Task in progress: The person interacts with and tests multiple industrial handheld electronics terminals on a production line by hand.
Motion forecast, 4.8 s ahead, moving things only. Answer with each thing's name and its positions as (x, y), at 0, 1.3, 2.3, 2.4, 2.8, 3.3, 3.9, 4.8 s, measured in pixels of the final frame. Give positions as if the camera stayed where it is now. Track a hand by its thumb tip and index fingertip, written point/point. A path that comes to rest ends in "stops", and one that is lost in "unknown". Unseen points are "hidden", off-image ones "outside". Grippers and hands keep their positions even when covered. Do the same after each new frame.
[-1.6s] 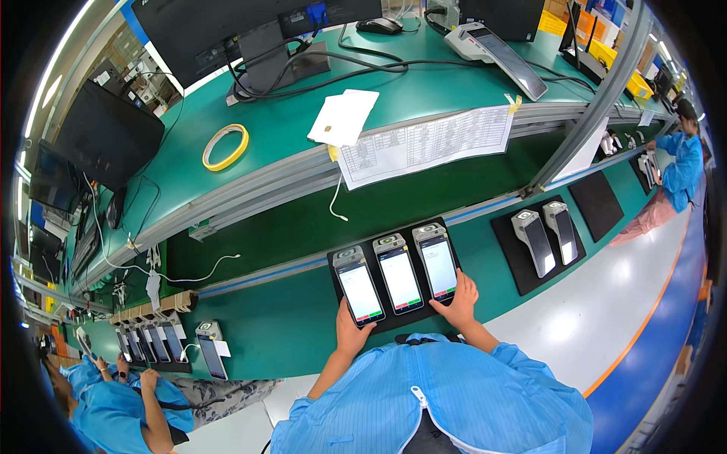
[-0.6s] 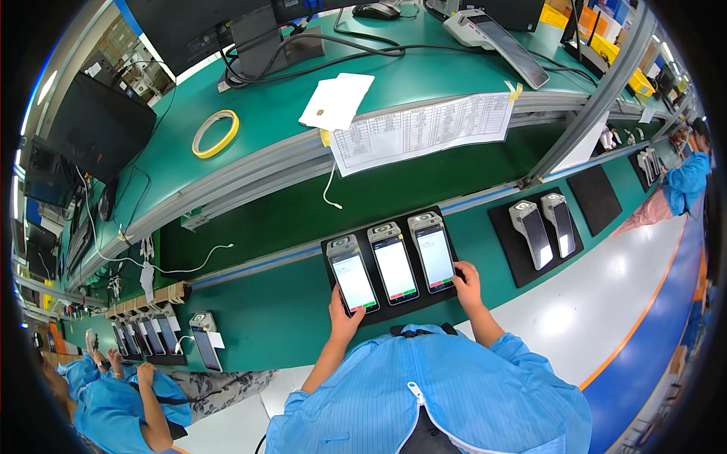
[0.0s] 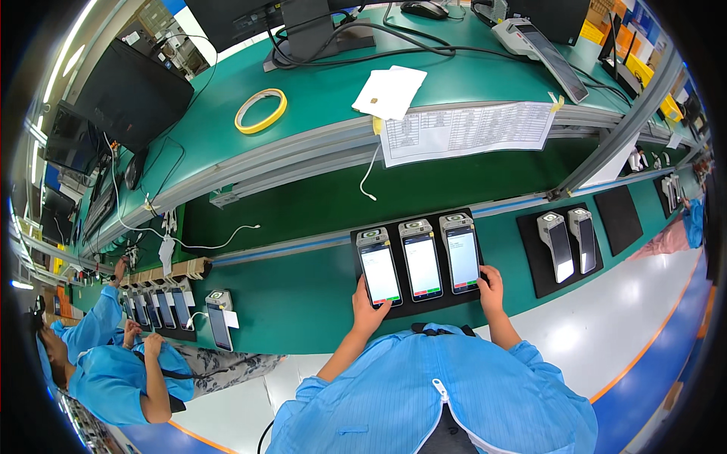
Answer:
left hand: (389, 302)/(365, 275) (367, 290)/(366, 275) (371, 289)/(367, 274) (371, 290)/(367, 274) (372, 290)/(367, 275) (370, 291)/(366, 275) (367, 289)/(370, 278) (346, 282)/(358, 276)
right hand: (479, 282)/(480, 269) (478, 280)/(479, 269) (476, 278)/(479, 269) (476, 277)/(478, 269) (477, 277)/(479, 269) (477, 276)/(479, 269) (480, 276)/(482, 269) (496, 263)/(488, 264)

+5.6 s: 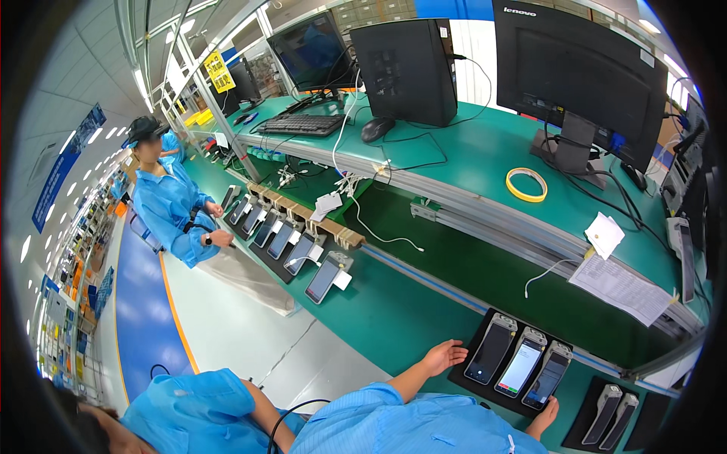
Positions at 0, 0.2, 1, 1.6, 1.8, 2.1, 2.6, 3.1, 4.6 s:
left hand: (452, 340)/(463, 343) (453, 341)/(463, 344) (445, 334)/(451, 337) (448, 333)/(453, 336) (445, 333)/(451, 336) (444, 334)/(451, 337) (443, 334)/(449, 335) (445, 337)/(451, 340) (447, 375)/(448, 359)
right hand: (555, 401)/(549, 398) (554, 403)/(548, 401) (600, 418)/(608, 421) (534, 417)/(538, 415) (533, 419)/(537, 417) (533, 419)/(537, 417) (531, 419)/(537, 417) (533, 422)/(539, 419) (518, 369)/(522, 365)

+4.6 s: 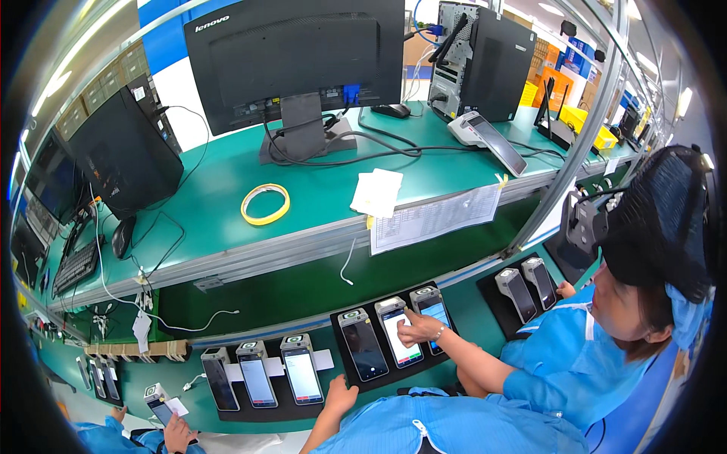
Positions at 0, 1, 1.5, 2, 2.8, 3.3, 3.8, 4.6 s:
right hand: (403, 335)/(404, 331) (400, 334)/(401, 331) (401, 336)/(402, 333) (399, 334)/(400, 328) (393, 334)/(394, 330) (393, 326)/(389, 327) (402, 332)/(399, 331) (402, 334)/(404, 330)

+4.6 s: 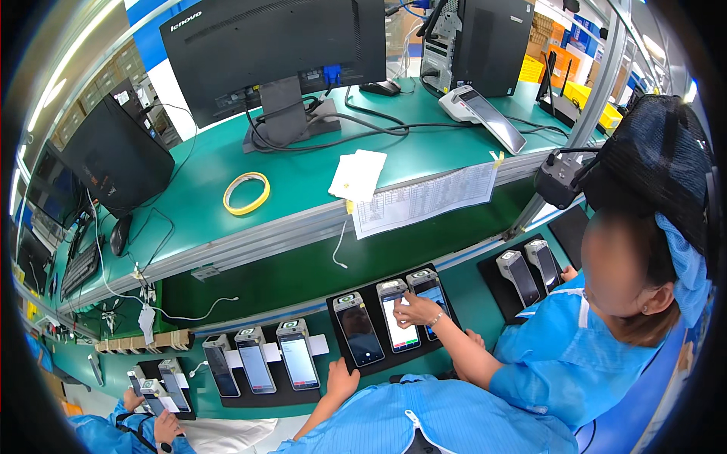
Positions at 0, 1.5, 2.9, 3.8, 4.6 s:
left hand: (356, 372)/(342, 359) (388, 316)/(403, 296) (350, 364)/(351, 359) stops
right hand: (400, 319)/(401, 315) (457, 306)/(454, 304) (348, 326)/(351, 321) (355, 328)/(358, 322) (385, 337)/(391, 330)

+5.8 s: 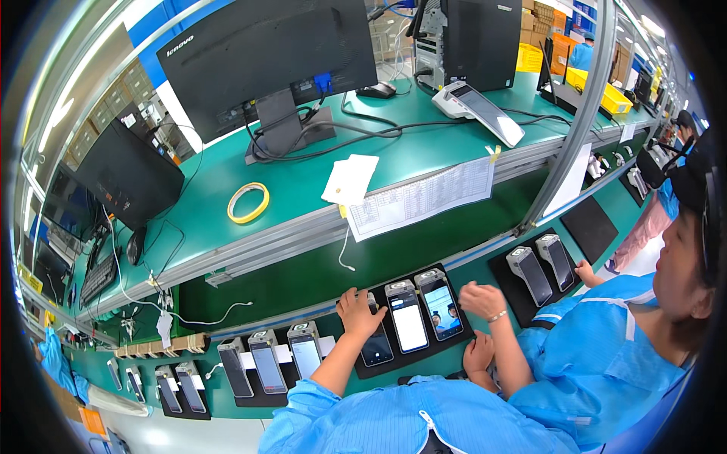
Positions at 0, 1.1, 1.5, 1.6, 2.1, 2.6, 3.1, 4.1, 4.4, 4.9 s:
left hand: (383, 310)/(366, 291) (370, 318)/(343, 302) (359, 364)/(343, 355) (364, 358)/(350, 352) (362, 363)/(352, 359) (354, 381)/(352, 373) (366, 373)/(359, 362) (360, 367)/(359, 352) outside (368, 386)/(362, 372)
right hand: (465, 329)/(466, 321) (451, 282)/(453, 278) (452, 279)/(458, 272) (452, 289)/(453, 282) (436, 352)/(435, 342) (433, 346)/(435, 336) (423, 365)/(423, 348) (431, 342)/(432, 322) (431, 363)/(433, 363) (428, 365)/(431, 366)

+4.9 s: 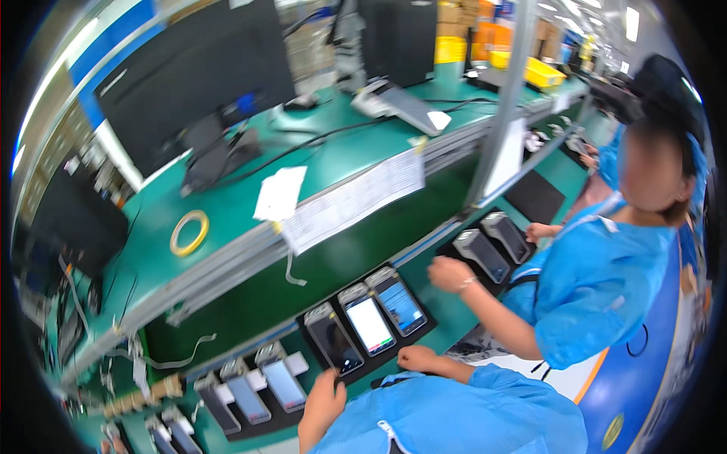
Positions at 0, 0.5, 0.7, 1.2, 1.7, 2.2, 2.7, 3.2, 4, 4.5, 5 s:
left hand: (343, 394)/(334, 382) (355, 405)/(351, 401) (356, 412)/(352, 407) (245, 431)/(245, 431) (222, 399)/(204, 387) (219, 400)/(201, 387) (226, 415)/(221, 414) (224, 410)/(231, 410) stops
right hand: (400, 362)/(403, 362) (310, 383)/(307, 373) (308, 368)/(304, 362) (355, 400)/(360, 399) (340, 412)/(343, 410) (339, 411)/(342, 409) (332, 411)/(333, 405) (329, 410)/(332, 404) (336, 403)/(338, 402) (344, 401)/(348, 401) (344, 400)/(347, 399)

